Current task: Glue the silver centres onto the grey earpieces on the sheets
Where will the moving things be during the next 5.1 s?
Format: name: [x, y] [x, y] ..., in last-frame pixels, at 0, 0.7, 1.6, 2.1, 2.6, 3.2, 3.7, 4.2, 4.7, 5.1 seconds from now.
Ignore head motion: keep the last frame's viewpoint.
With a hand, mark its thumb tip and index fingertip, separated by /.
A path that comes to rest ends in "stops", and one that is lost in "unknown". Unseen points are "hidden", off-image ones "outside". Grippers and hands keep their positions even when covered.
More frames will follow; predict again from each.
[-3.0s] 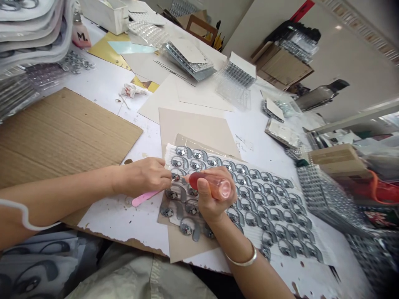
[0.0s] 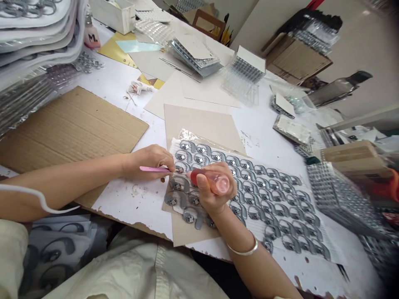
red glue squeeze bottle: [210, 180] [210, 180] [208, 181] [206, 180] [214, 178] [287, 185] [220, 199] [208, 194] stops
pink tweezers: [158, 169] [159, 168] [159, 168] [160, 167] [159, 167] [155, 171] [147, 202] stops
left hand: [171, 173]/[172, 175] [172, 172]/[173, 174] [171, 172]/[172, 172] [172, 172]/[173, 173] [172, 172]/[173, 172] [173, 177]/[173, 177] [167, 194]/[169, 198] [167, 193]/[162, 196] stops
right hand: [196, 175]/[207, 172] [197, 174]/[206, 171] [197, 175]/[204, 171] [195, 174]/[203, 171] [207, 171]/[210, 170] [306, 175]/[284, 169] [211, 192]/[214, 187] [195, 189]/[200, 184] [192, 190]/[199, 183] [192, 190]/[200, 183]

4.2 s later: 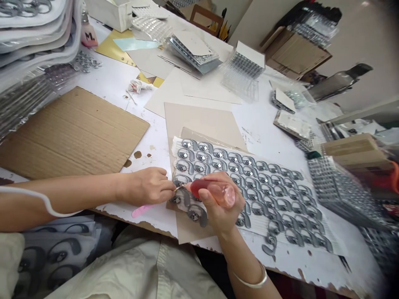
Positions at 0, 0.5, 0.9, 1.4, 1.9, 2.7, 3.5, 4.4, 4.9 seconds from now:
red glue squeeze bottle: [213, 192] [211, 192] [211, 194] [212, 193] [214, 191] [217, 194] [217, 199] [240, 213] [220, 211]
pink tweezers: [152, 203] [152, 202] [152, 202] [152, 202] [151, 201] [151, 200] [152, 195] [154, 189] [155, 186]
right hand: [200, 187]/[205, 182] [197, 188]/[204, 181] [197, 189]/[204, 182] [199, 189]/[207, 182] [201, 185]/[207, 182] [204, 188]/[212, 183] [202, 192]/[212, 187] [221, 206]/[234, 195] [208, 203]/[217, 199]

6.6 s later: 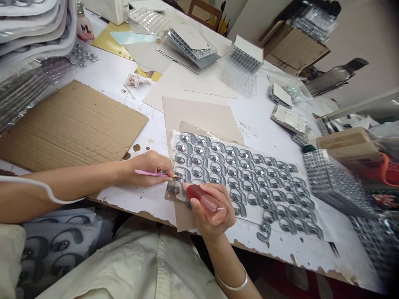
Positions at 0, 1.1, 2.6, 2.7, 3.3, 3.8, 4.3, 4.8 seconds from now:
red glue squeeze bottle: [205, 202] [234, 204] [206, 205] [206, 205] [207, 205] [209, 206] [209, 206] [210, 213]
pink tweezers: [156, 174] [152, 170] [147, 221] [147, 222] [147, 221] [147, 221] stops
left hand: [172, 178]/[171, 180] [172, 176]/[171, 176] [169, 203]/[163, 206] [169, 203]/[163, 206] [170, 204]/[164, 207] [170, 203]/[165, 205] stops
right hand: [190, 196]/[202, 190] [232, 201]/[227, 191] [191, 198]/[201, 194] [192, 199]/[201, 194] [192, 197]/[202, 193] [195, 198]/[206, 195] [196, 198]/[206, 195] [195, 206]/[207, 201]

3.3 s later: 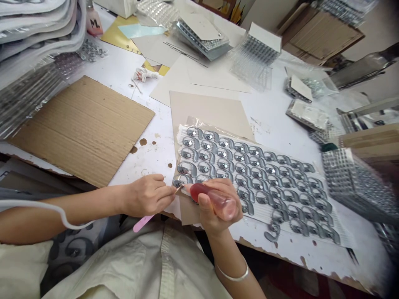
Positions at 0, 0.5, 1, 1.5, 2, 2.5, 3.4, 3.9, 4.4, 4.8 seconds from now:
red glue squeeze bottle: [213, 199] [215, 201] [215, 201] [216, 208] [203, 219] [203, 219] [203, 216] [211, 216] [205, 212] [224, 213]
pink tweezers: [153, 213] [152, 212] [153, 212] [152, 209] [153, 205] [153, 202] [154, 190] stops
left hand: [175, 197]/[169, 200] [175, 197]/[171, 199] [175, 196]/[170, 199] [173, 196]/[172, 199] [174, 193]/[173, 197] [174, 194]/[172, 196] [175, 191]/[172, 191] stops
right hand: [198, 192]/[208, 188] [200, 193]/[212, 190] [202, 192]/[212, 190] [201, 200]/[213, 196] [189, 209]/[199, 203] [188, 211]/[198, 205] [190, 210]/[198, 203] [198, 211]/[207, 203] [192, 204]/[201, 199] [212, 206]/[217, 200]

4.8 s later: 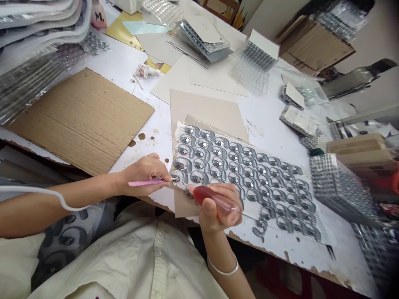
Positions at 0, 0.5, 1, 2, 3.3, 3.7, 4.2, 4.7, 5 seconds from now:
red glue squeeze bottle: [216, 203] [209, 200] [249, 203] [268, 215] [289, 242] [288, 242] [287, 240] [287, 241] [290, 234]
pink tweezers: [150, 182] [149, 182] [145, 181] [165, 211] [197, 200] [195, 196] [195, 183] [197, 165] [167, 160]
left hand: [170, 183]/[168, 184] [170, 183]/[170, 183] [170, 184]/[170, 182] [187, 203]/[190, 206] [191, 195]/[194, 191] [190, 194]/[193, 185] [197, 186]/[199, 174] [213, 172]/[199, 168] [194, 163]/[176, 162]
right hand: [204, 196]/[210, 192] [196, 193]/[208, 190] [250, 199]/[244, 196] [277, 211]/[264, 210] [303, 242]/[283, 233] [300, 240]/[278, 234] [300, 240]/[281, 231] [300, 240]/[279, 234] [305, 234]/[283, 228]

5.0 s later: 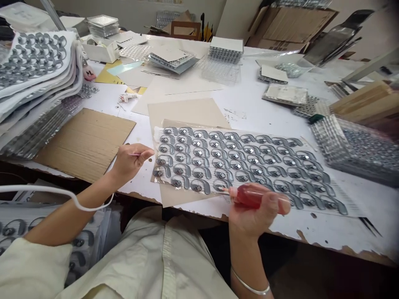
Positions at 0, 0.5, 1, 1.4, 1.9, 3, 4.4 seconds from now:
red glue squeeze bottle: [262, 198] [233, 178] [224, 180] [222, 181] [207, 181] [201, 182] [200, 189]
pink tweezers: [138, 154] [130, 174] [149, 198] [155, 203] [155, 207] stops
left hand: [155, 151]/[152, 157] [152, 165]/[156, 160] [167, 191]/[172, 187] [170, 193]/[173, 190] [170, 195]/[173, 191] [171, 193]/[174, 192] [172, 192]/[173, 192]
right hand: [270, 192]/[259, 195] [236, 171]/[232, 171] [224, 173]/[221, 173] [220, 176]/[218, 174] [200, 178]/[204, 173] [188, 179]/[194, 174] [188, 186]/[197, 180]

